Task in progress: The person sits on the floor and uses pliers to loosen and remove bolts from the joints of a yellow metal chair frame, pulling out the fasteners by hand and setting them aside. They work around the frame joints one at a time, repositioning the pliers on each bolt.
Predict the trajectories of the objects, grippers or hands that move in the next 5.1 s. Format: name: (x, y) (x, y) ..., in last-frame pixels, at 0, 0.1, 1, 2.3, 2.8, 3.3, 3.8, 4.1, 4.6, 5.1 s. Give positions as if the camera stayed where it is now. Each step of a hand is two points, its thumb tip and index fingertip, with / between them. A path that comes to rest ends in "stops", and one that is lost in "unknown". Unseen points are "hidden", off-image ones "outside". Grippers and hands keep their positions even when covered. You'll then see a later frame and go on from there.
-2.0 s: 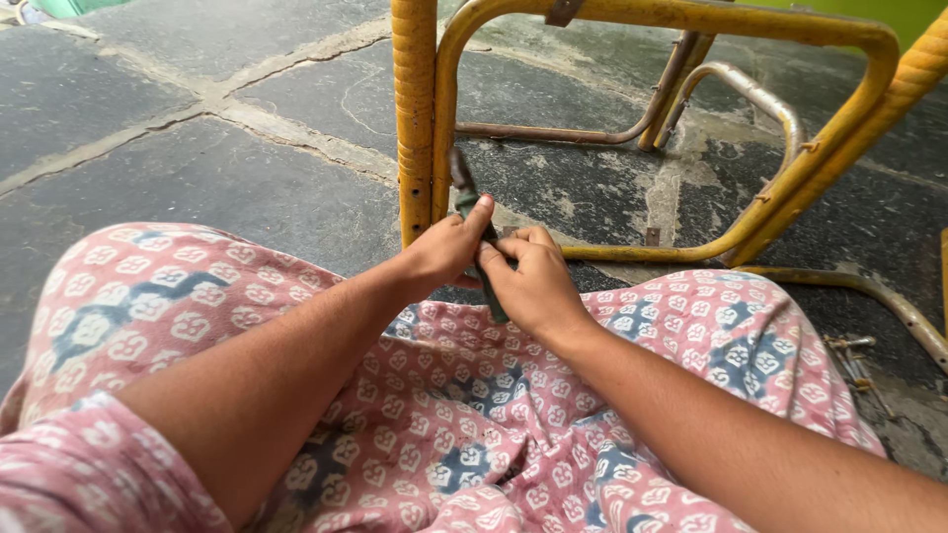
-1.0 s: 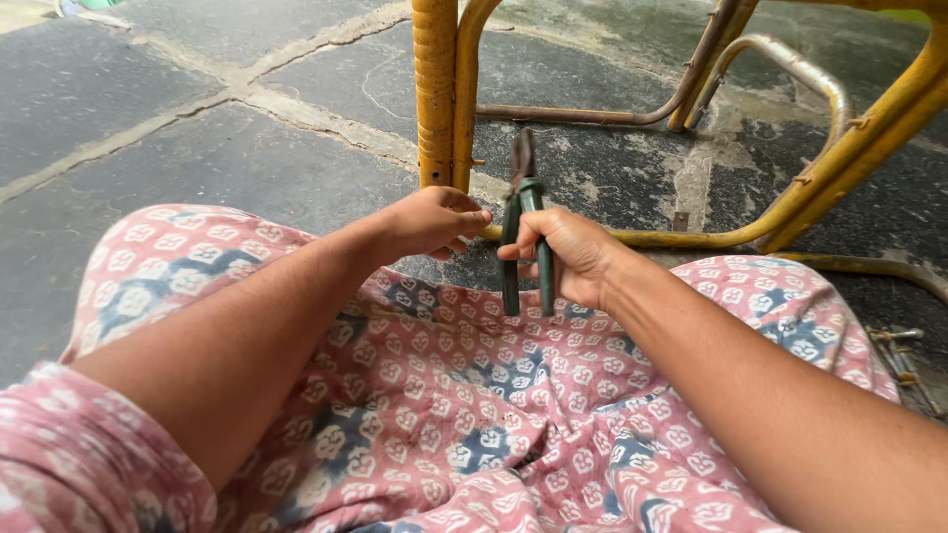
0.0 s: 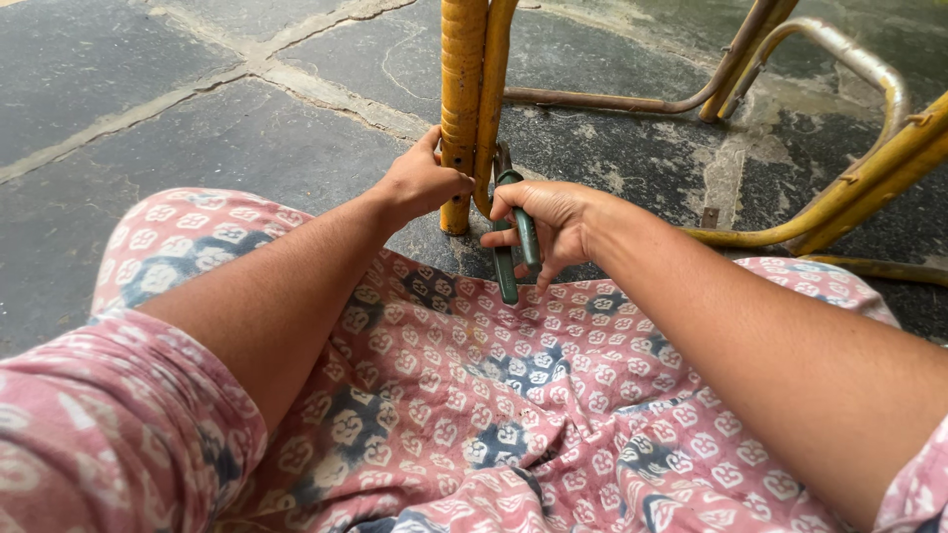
green-handled pliers: (512, 216) (512, 216) (503, 210) (507, 212) (523, 209) (537, 203) (527, 218) (518, 210) (506, 202) (500, 208)
left hand: (469, 186)/(456, 128) (467, 186)/(455, 133) (472, 187)/(450, 127) (475, 178)/(448, 146) (526, 225)/(531, 238) (499, 189)/(476, 195) (477, 169)/(459, 161) (478, 168)/(458, 157) stops
right hand: (491, 217)/(498, 218) (492, 215)/(499, 205) (476, 204)/(492, 211) (499, 228)/(499, 225) (524, 228)/(521, 215) (533, 226)/(518, 208) (530, 243)/(529, 225) (511, 238)/(512, 223) (493, 225)/(495, 216) (483, 239)/(506, 205)

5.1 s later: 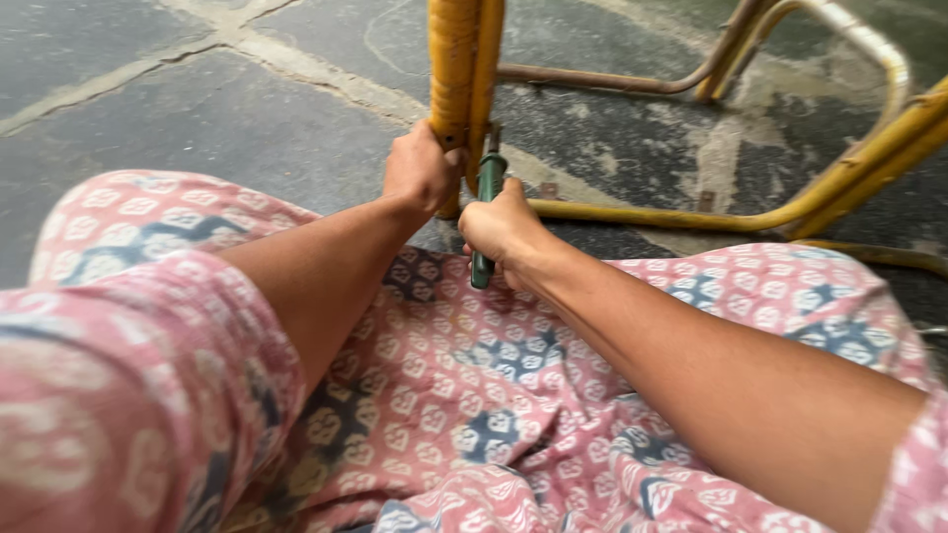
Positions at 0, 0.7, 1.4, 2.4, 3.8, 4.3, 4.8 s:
right hand: (471, 230)/(495, 193) (504, 230)/(496, 206) (510, 232)/(487, 217) (496, 220)/(493, 207) (450, 187)/(471, 192) (455, 210)/(470, 192) (470, 240)/(473, 214)

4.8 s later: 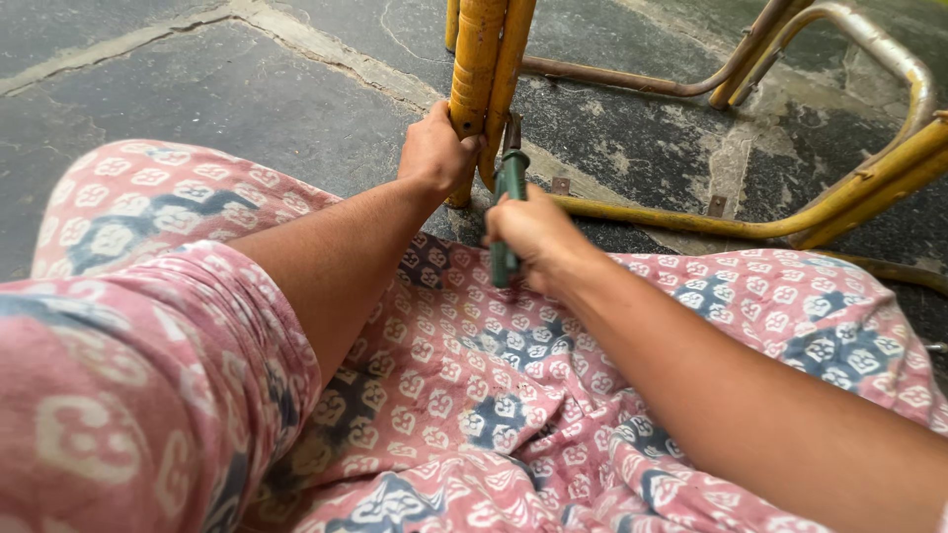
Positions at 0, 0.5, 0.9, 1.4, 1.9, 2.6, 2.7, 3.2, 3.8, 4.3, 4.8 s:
green-handled pliers: (510, 190) (556, 211) (571, 210) (536, 190) (519, 181) (526, 175) (533, 179) (537, 176) (529, 178) (528, 182) (538, 173)
left hand: (479, 138)/(458, 120) (553, 199)/(559, 232) (555, 255)/(552, 236) (477, 146)/(447, 131) (496, 106)/(484, 69) (494, 104)/(483, 61) (494, 103)/(485, 58) (535, 198)/(446, 107) (532, 201)/(522, 191) (550, 141)/(550, 199) (540, 193)/(549, 196)
right hand: (489, 230)/(492, 205) (552, 240)/(548, 224) (565, 249)/(554, 214) (523, 222)/(513, 195) (495, 206)/(500, 187) (513, 217)/(508, 178) (519, 221)/(513, 180) (544, 219)/(531, 193) (524, 211)/(518, 203) (523, 215)/(505, 197) (551, 203)/(543, 185)

